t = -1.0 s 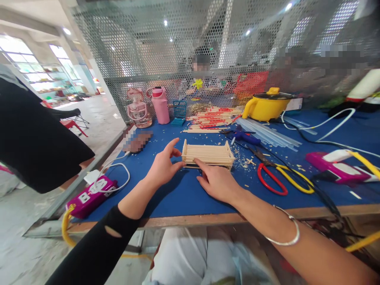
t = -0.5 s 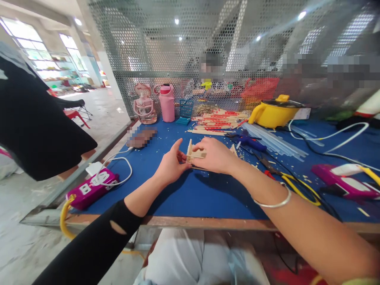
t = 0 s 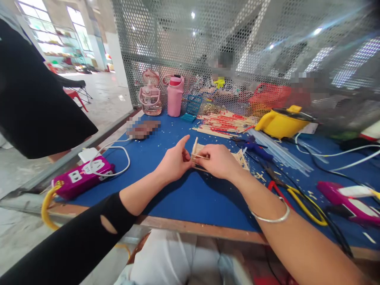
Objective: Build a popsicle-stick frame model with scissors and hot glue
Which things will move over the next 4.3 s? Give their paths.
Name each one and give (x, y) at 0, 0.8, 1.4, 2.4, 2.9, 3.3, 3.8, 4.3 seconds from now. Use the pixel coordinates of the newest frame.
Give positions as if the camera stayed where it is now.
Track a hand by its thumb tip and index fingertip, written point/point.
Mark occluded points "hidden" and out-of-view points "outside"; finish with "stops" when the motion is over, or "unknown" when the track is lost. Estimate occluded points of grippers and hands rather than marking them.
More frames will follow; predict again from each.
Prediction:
left hand: (193, 164)/(190, 136) (193, 161)/(191, 134) (193, 163)/(192, 136) (198, 159)/(204, 134) (196, 159)/(205, 134) (196, 158)/(208, 137) (194, 164)/(201, 131) (194, 162)/(191, 134)
right hand: (195, 159)/(200, 163) (191, 159)/(198, 165) (207, 169)/(207, 164) (203, 160)/(202, 164) (202, 160)/(201, 163) (205, 159)/(206, 165) (204, 162)/(204, 163) (196, 158)/(197, 161)

